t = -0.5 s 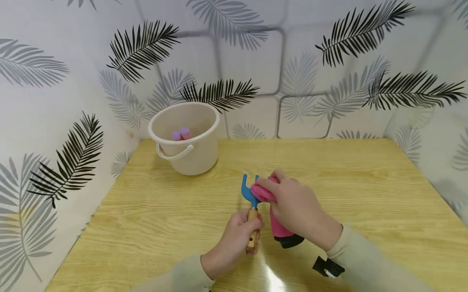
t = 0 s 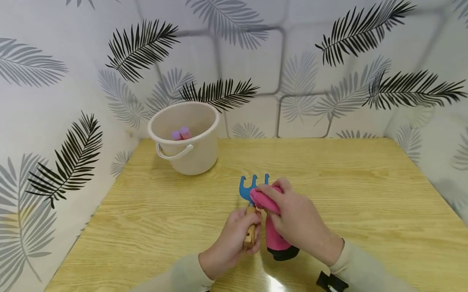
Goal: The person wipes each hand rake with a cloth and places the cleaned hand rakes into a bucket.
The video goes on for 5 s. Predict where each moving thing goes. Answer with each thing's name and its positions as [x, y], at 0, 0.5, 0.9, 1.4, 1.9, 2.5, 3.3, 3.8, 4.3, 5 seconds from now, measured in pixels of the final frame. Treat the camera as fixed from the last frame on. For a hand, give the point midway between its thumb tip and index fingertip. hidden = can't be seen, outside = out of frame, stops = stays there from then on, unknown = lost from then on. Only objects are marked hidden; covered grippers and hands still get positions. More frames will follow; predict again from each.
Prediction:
blue hand rake with wooden handle: [252, 208] [256, 212] [254, 212] [259, 214] [261, 224] [262, 214] [253, 206] [253, 207] [242, 201] [202, 138]
pink cloth with black trim: [273, 223] [281, 215] [277, 218] [276, 212] [252, 187] [273, 200] [279, 209] [280, 200] [292, 200] [294, 210]
left hand: [260, 215] [264, 223] [263, 224] [267, 225] [269, 229] [269, 224] [261, 212] [261, 215] [251, 208] [207, 152]
right hand: [263, 190] [268, 188] [263, 192] [261, 186] [250, 194] [259, 178] [267, 180] [268, 173] [277, 170] [276, 180]

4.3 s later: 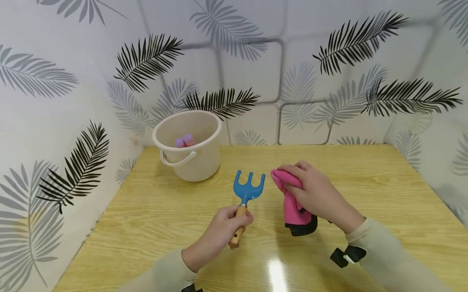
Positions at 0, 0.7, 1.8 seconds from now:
blue hand rake with wooden handle: [244, 205] [204, 144] [184, 135]
pink cloth with black trim: [292, 204] [295, 214] [307, 224]
left hand: [252, 213] [209, 158] [197, 135]
right hand: [278, 175] [277, 185] [286, 192]

